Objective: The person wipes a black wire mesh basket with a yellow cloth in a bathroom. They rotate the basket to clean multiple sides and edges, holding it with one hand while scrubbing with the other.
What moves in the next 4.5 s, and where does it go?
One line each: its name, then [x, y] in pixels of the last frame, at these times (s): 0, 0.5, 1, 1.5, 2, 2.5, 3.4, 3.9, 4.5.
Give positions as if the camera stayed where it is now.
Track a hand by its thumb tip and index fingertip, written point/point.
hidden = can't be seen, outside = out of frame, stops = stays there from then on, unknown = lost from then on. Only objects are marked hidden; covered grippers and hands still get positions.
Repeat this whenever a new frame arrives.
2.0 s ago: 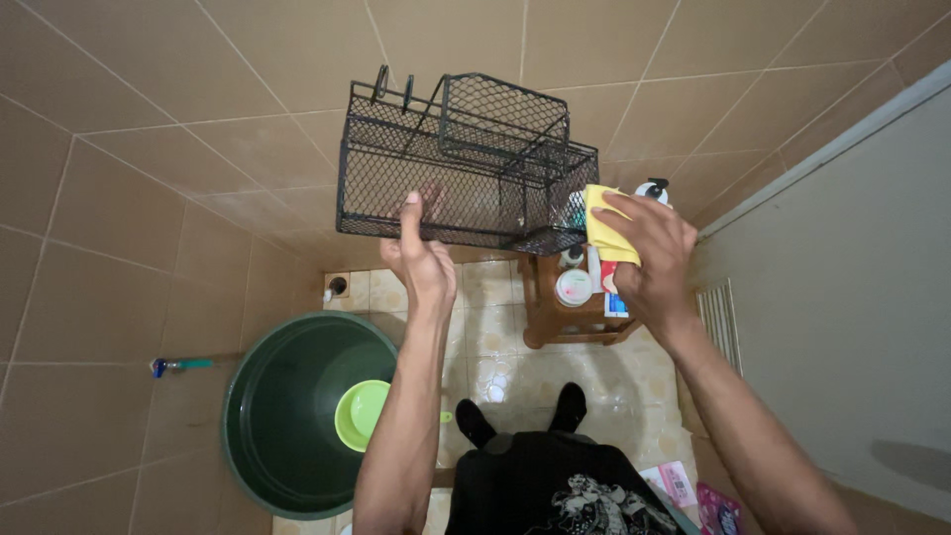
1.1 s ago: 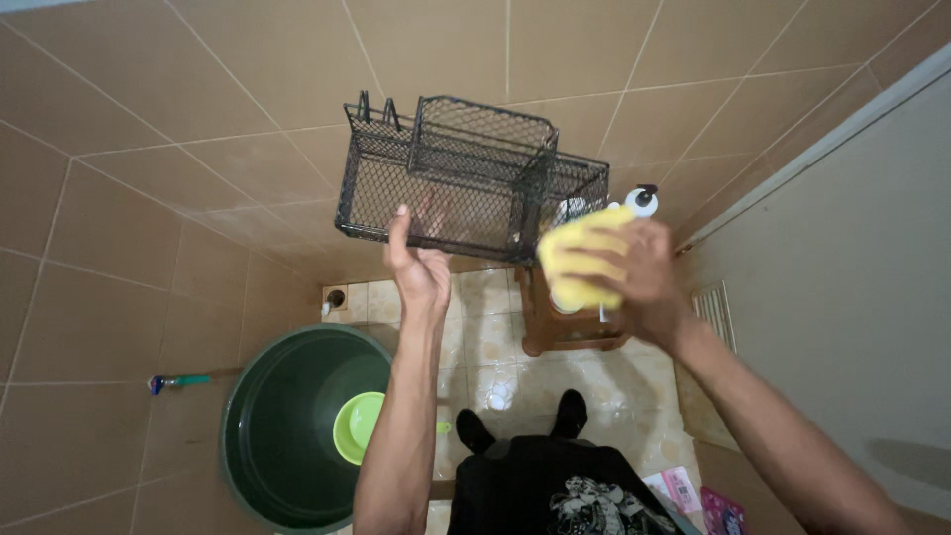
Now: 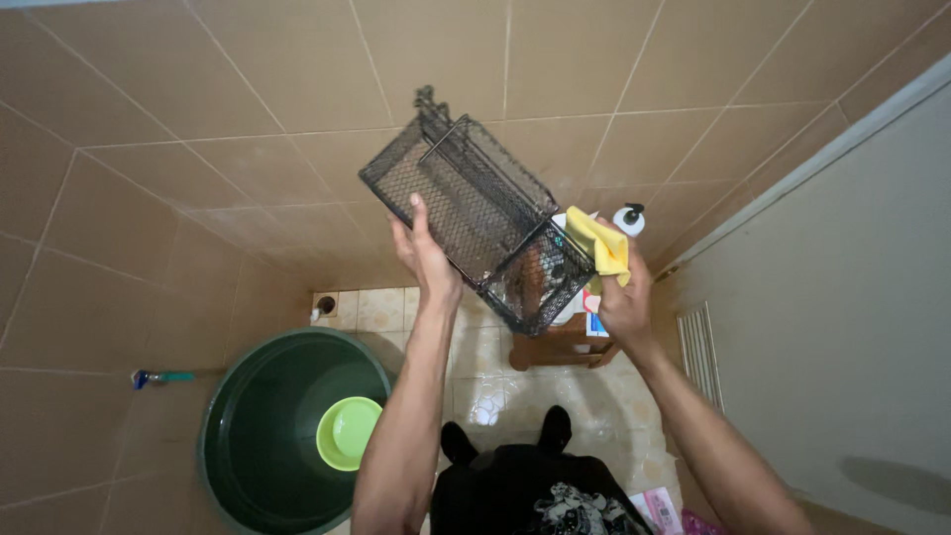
yellow cloth: [600, 242] [591, 242] [560, 254] [555, 264] [560, 246] [561, 242] [568, 243] [550, 261] [565, 268]
left hand: [414, 205]/[404, 190] [411, 199]/[430, 197] [390, 209]/[436, 204] [386, 219]/[423, 205] [385, 217]/[421, 203] [382, 218]/[417, 204] [383, 220]/[421, 208] [391, 214]/[434, 211] [416, 206]/[446, 208]
right hand: [601, 257]/[601, 222] [577, 259]/[583, 234] [564, 285]/[556, 232] [562, 285]/[551, 241] [556, 279]/[551, 233] [570, 260]/[557, 228] [558, 289]/[550, 246] [558, 271]/[545, 239] [571, 278]/[555, 244]

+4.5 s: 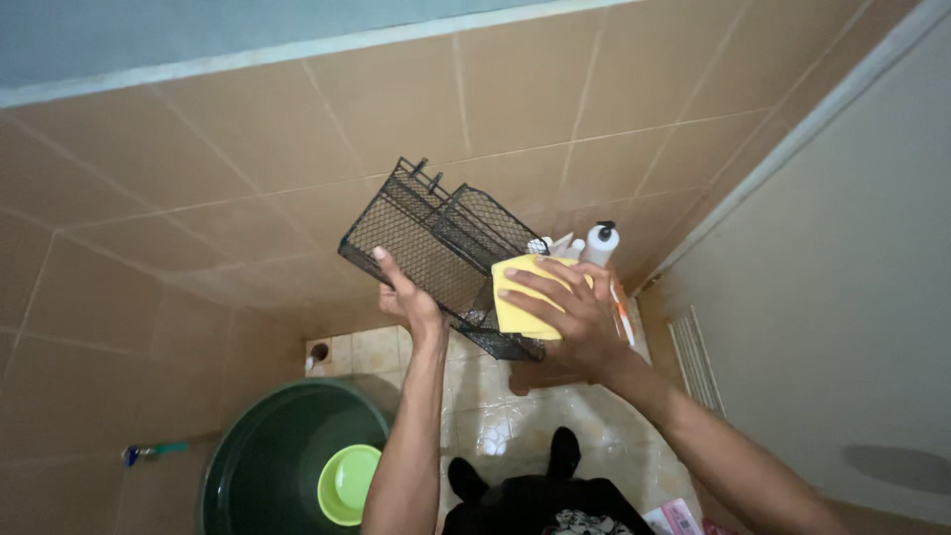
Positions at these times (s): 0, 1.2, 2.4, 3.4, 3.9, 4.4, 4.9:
black wire mesh basket: [449, 259] [489, 248] [518, 234] [502, 238] [490, 239] [463, 247] [451, 254]
yellow cloth: [530, 296] [583, 285] [596, 295] [605, 270] [575, 294] [559, 274] [548, 261]
left hand: [379, 254]/[411, 250] [428, 236]/[453, 239] [460, 213]/[486, 224] [443, 220]/[470, 225] [436, 220]/[456, 231] [412, 232]/[431, 238] [399, 240]/[412, 247]
right hand: [539, 304]/[516, 275] [572, 311]/[570, 274] [592, 314]/[588, 276] [600, 305]/[592, 259] [571, 311]/[557, 275] [560, 295]/[546, 258] [557, 294]/[537, 253]

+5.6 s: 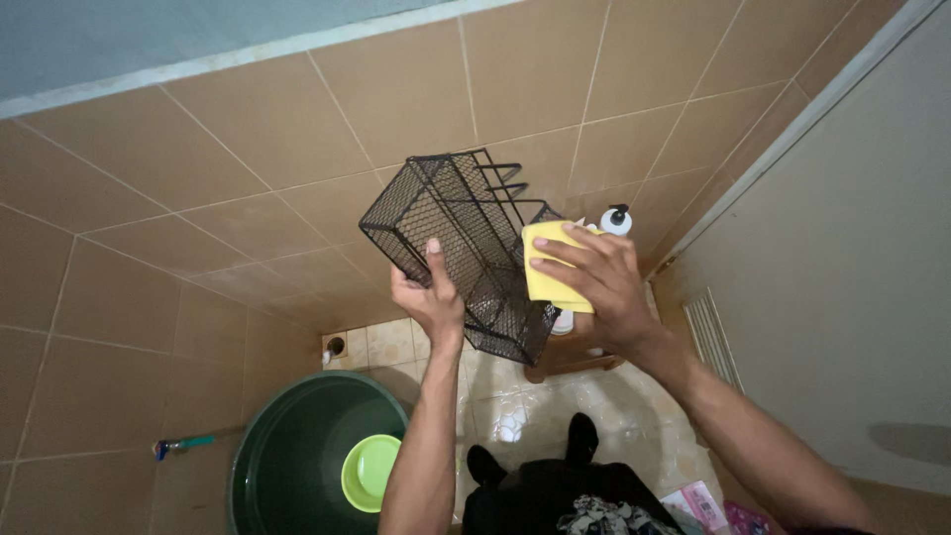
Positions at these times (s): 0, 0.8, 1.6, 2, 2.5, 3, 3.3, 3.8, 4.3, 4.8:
yellow cloth: [559, 265] [560, 268] [577, 261] [542, 294] [532, 321] [580, 275] [566, 279] [563, 284] [567, 279] [566, 292]
left hand: [432, 246]/[428, 242] [434, 253]/[423, 252] [416, 250]/[414, 252] [402, 250]/[419, 258] [393, 249]/[418, 251] [393, 256]/[418, 253] stops
right hand: [561, 280]/[540, 254] [571, 294]/[545, 260] [600, 278]/[565, 239] [543, 325]/[528, 292] [530, 362]/[524, 320] [592, 299]/[573, 270] [576, 295]/[559, 273] [581, 314]/[551, 284] [586, 301]/[553, 279] [569, 322]/[556, 286]

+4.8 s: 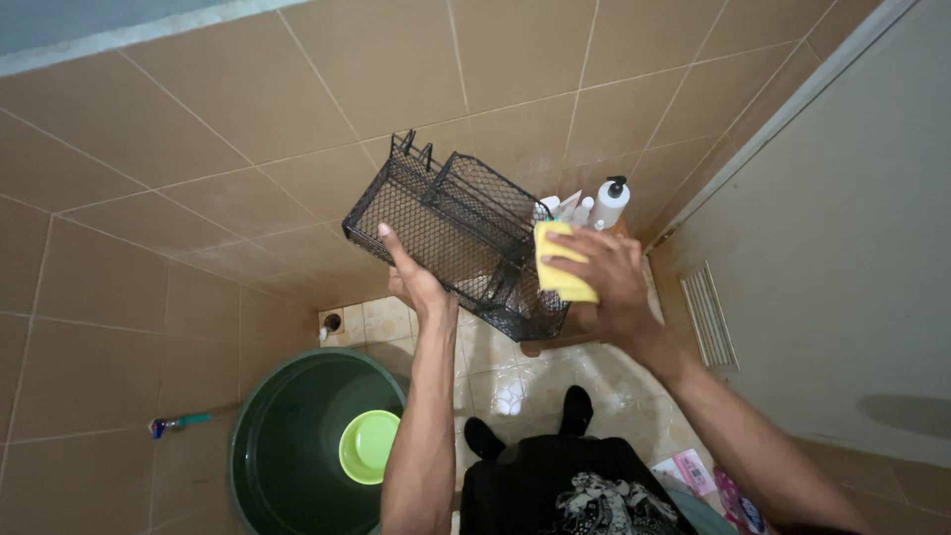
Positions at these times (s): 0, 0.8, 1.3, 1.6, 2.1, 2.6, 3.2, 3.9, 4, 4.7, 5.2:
black wire mesh basket: [456, 238] [455, 237] [455, 234] [449, 234] [433, 228] [448, 241] stops
yellow cloth: [563, 262] [570, 248] [555, 255] [542, 273] [538, 263] [545, 227] [548, 228] [551, 223] [550, 270] [559, 257] [552, 247]
left hand: [383, 232]/[419, 231] [382, 234]/[409, 230] [385, 229]/[413, 225] [384, 228]/[410, 224] [404, 193]/[387, 208] [431, 204]/[419, 202] [422, 200]/[436, 209] [417, 201]/[432, 210] [414, 200]/[428, 212] [404, 200]/[421, 212] [408, 201]/[422, 226]
right hand: [567, 293]/[553, 256] [582, 277]/[557, 247] [560, 278]/[544, 249] [540, 300]/[530, 273] [554, 302]/[513, 291] [564, 264]/[513, 253] [573, 269]/[523, 261] [577, 271]/[528, 263] [577, 291]/[530, 294] [586, 277]/[534, 270] [568, 274]/[527, 247]

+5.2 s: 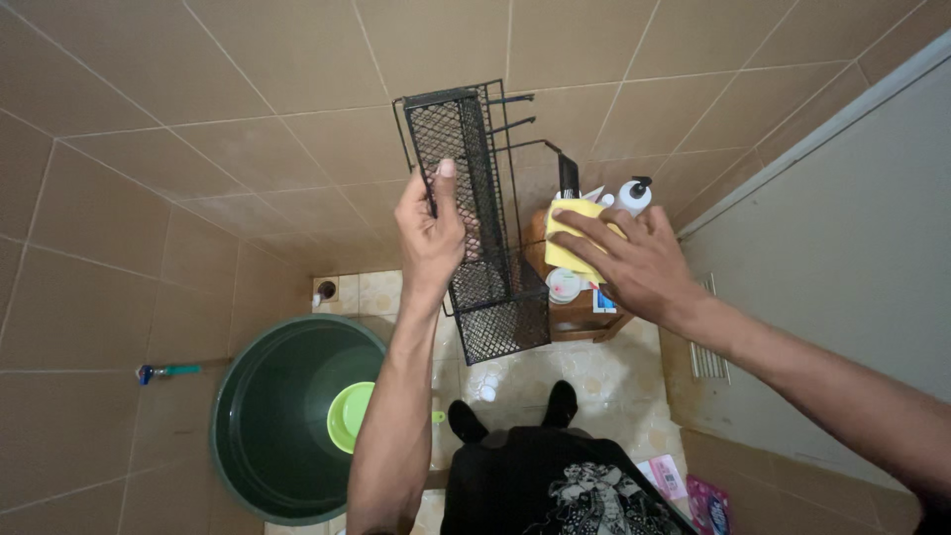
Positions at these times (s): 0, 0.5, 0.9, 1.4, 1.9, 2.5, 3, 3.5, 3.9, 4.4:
yellow cloth: [582, 238] [586, 253] [580, 272] [579, 271] [582, 264] [596, 230] [595, 238] [586, 283] [587, 269] [586, 258]
left hand: [447, 170]/[456, 198] [451, 170]/[464, 183] [438, 168]/[450, 198] [431, 164]/[443, 207] [435, 167]/[450, 207] [429, 162]/[442, 208] [434, 161]/[445, 207] [436, 163]/[448, 207] [439, 164]/[451, 208] [446, 161]/[452, 209]
right hand: [594, 268]/[558, 235] [604, 286]/[567, 252] [601, 280]/[557, 266] [587, 277]/[548, 268] [594, 279]/[554, 266] [606, 268]/[574, 251] [601, 264]/[561, 259] [593, 283]/[556, 274] [594, 273]/[556, 265] [601, 285]/[558, 270]

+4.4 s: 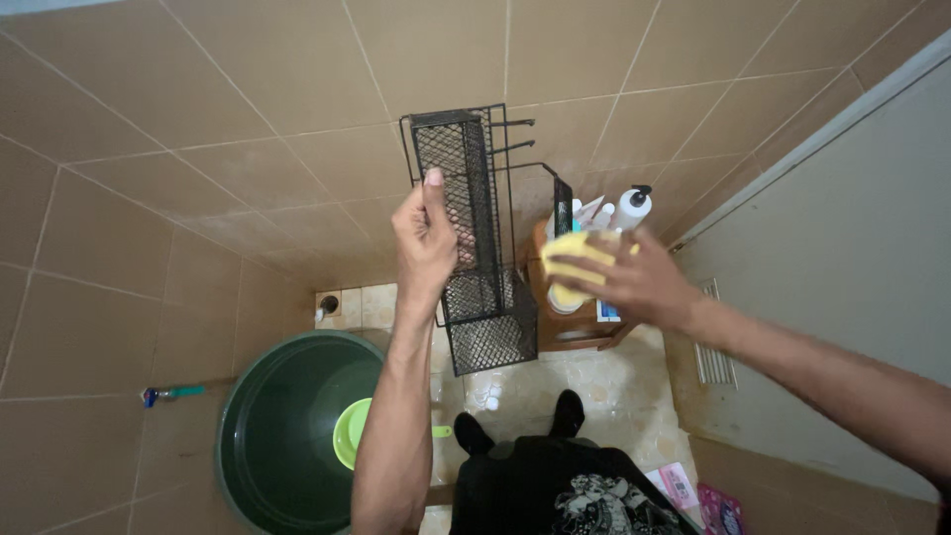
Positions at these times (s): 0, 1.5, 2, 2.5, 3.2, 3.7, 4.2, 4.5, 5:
black wire mesh basket: [475, 238] [477, 243] [482, 244] [480, 247] [474, 248] [477, 256] [488, 254] [492, 247] [477, 237]
yellow cloth: [578, 266] [575, 247] [571, 281] [577, 273] [576, 268] [591, 229] [608, 224] [600, 224] [573, 232]
left hand: [435, 176]/[443, 222] [437, 186]/[444, 229] [439, 185]/[448, 229] [421, 185]/[441, 223] [432, 194]/[436, 239] [415, 202]/[437, 235] [397, 217]/[435, 228] [410, 204]/[438, 216] [455, 212]/[432, 201]
right hand: [593, 293]/[550, 278] [583, 282]/[542, 262] [572, 312]/[543, 280] [579, 308]/[554, 279] [579, 287]/[543, 278] [602, 259]/[570, 239] [624, 256]/[604, 215] [603, 244]/[594, 193] [587, 256]/[563, 211]

